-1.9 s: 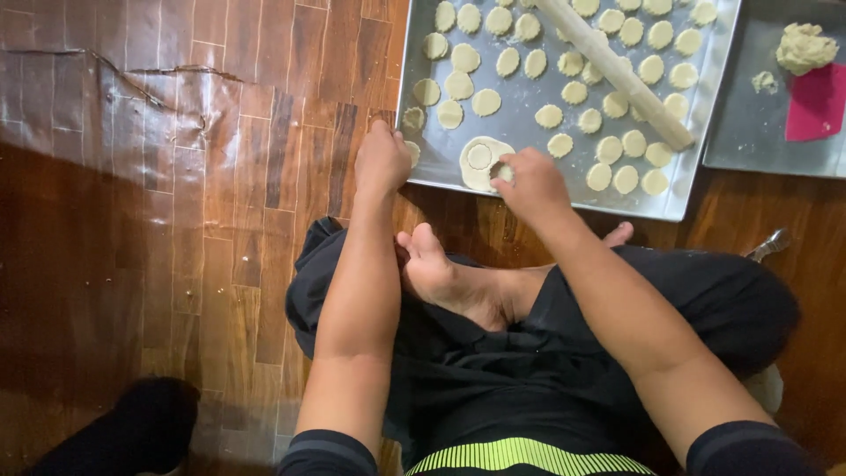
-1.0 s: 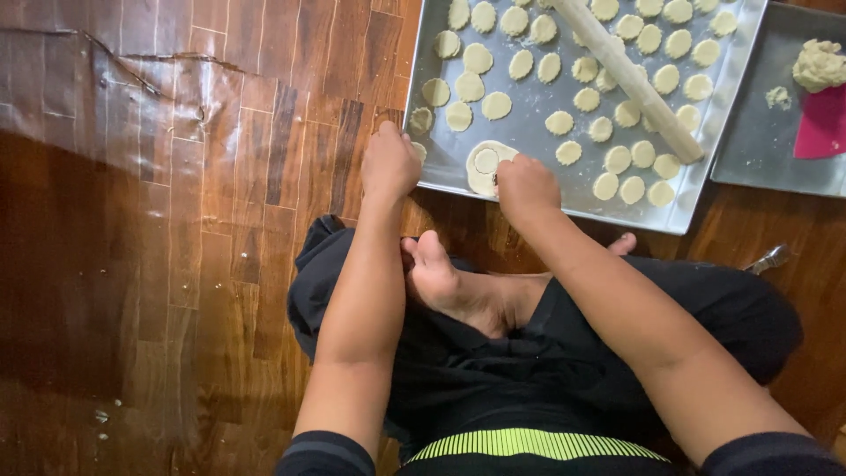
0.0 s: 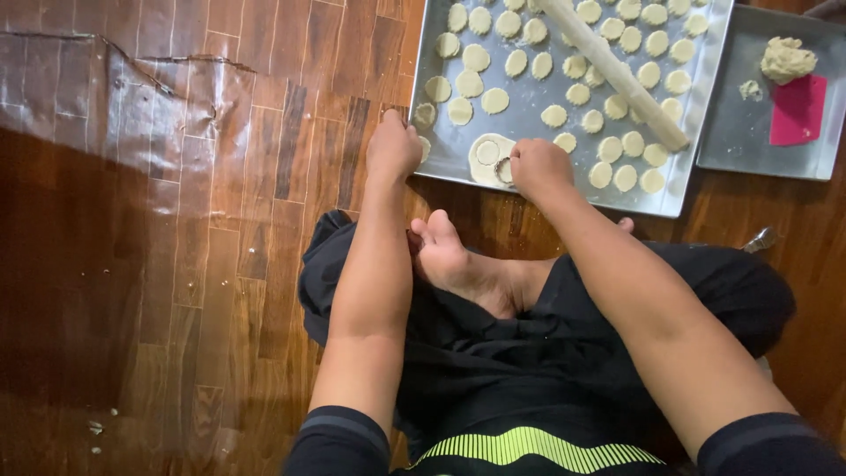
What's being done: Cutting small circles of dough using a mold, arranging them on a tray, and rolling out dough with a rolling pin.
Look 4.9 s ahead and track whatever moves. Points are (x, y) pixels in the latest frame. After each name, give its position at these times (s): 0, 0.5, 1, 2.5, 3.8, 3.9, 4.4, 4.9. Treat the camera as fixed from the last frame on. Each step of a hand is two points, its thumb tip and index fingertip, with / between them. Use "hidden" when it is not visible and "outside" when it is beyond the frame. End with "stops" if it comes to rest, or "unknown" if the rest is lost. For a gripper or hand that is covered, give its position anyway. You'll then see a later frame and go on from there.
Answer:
round metal dough cutter: (506, 171) (553, 127) (570, 141) hidden hidden hidden outside outside
small piece of dough: (492, 160) (492, 160) (492, 160) (489, 161) (495, 172) (492, 172) (510, 169) (632, 177)
right hand: (513, 160)/(517, 164) (553, 133)/(551, 135) (572, 146)/(570, 147) (505, 148)/(508, 150) (498, 167)/(502, 153) (499, 176)/(492, 162) (517, 173)/(513, 165) (648, 166)/(660, 167)

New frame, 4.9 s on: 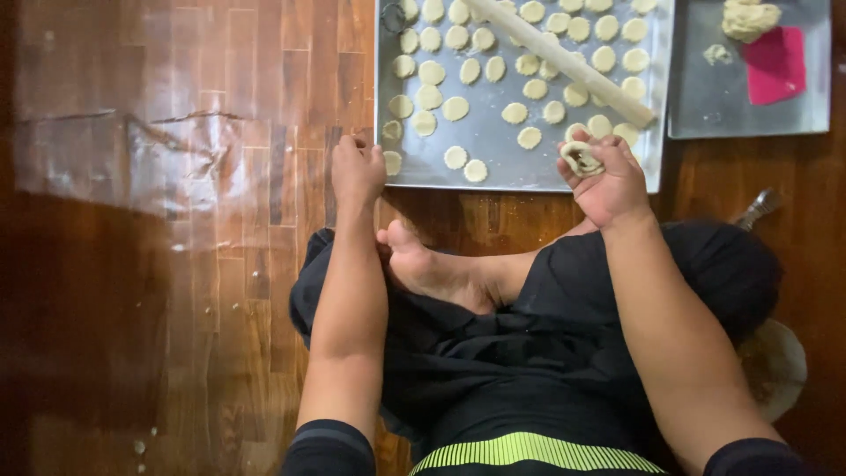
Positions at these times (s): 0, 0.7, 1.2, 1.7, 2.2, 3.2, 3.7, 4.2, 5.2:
small piece of dough: (580, 157) (512, 239) (488, 175) hidden hidden hidden hidden hidden hidden
small dough circle: (455, 157) (455, 157) (455, 157) (455, 157) (455, 157) (458, 146) (475, 155) (455, 160) (407, 163)
left hand: (378, 149)/(365, 149) (500, 208)/(521, 204) (333, 164)/(338, 172) (392, 162)/(385, 167) (384, 162)/(380, 168) (384, 163)/(379, 168) (381, 162)/(376, 167) stops
right hand: (596, 145)/(607, 144) (512, 259)/(513, 199) (486, 182)/(487, 165) (456, 157)/(467, 148) (476, 143)/(475, 132) (458, 147)/(462, 142) (467, 153)/(476, 146) (451, 158)/(456, 152) (488, 161)/(490, 155)

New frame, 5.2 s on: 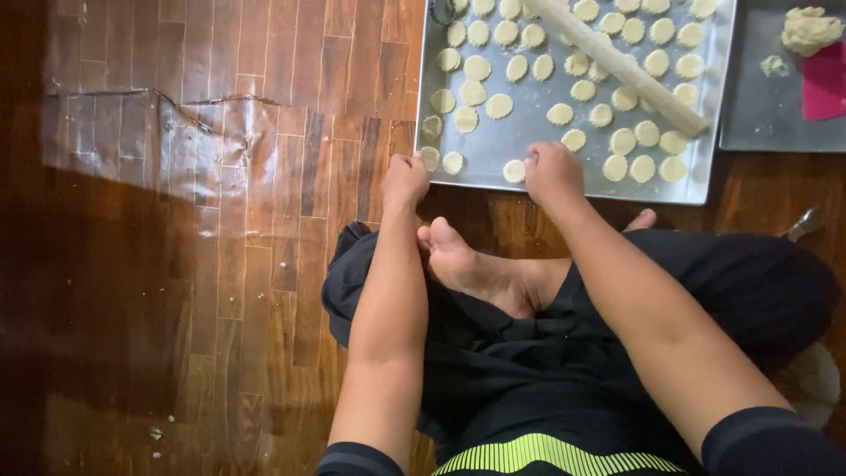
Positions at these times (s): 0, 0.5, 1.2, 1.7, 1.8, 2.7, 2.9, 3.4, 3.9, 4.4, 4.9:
small dough circle: (514, 171) (509, 166) (513, 173) (509, 170) (510, 174) (533, 155) (569, 136) (587, 151) (587, 143) (599, 140) (636, 164)
left hand: (417, 154)/(413, 166) (414, 156)/(409, 164) (412, 157)/(410, 164) (412, 154)/(408, 162) (411, 155)/(408, 164) (407, 152)/(403, 160) (405, 153)/(402, 161) (406, 152)/(403, 161) (406, 150)/(403, 161) (398, 130)/(399, 146) (528, 185)/(518, 182)
right hand: (529, 160)/(529, 154) (516, 170)/(520, 164) (528, 168)/(522, 160) (512, 171)/(515, 166) (513, 174)/(511, 165) (529, 155)/(531, 150) (567, 135)/(575, 142) (591, 150)/(593, 143) (600, 142)/(602, 132) (592, 145)/(595, 134) (565, 195)/(562, 174)

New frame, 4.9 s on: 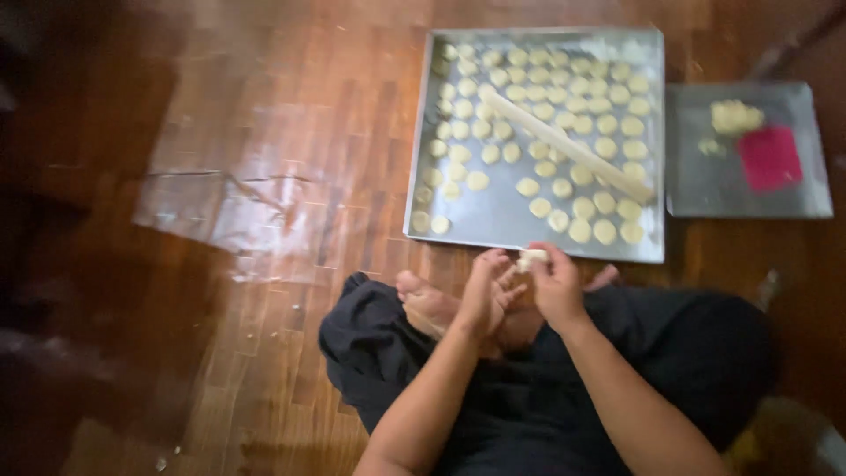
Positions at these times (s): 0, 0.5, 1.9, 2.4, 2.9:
small piece of dough: (533, 260) (538, 276) (516, 248) (516, 240) (510, 241)
left hand: (499, 255)/(495, 255) (507, 245)/(513, 244) (502, 245)/(503, 235) (513, 244)/(516, 238) (505, 244)/(512, 236)
right hand: (531, 264)/(529, 248) (553, 225)/(540, 255) (522, 243)/(517, 231) (522, 247)/(518, 224) (520, 246)/(518, 238)

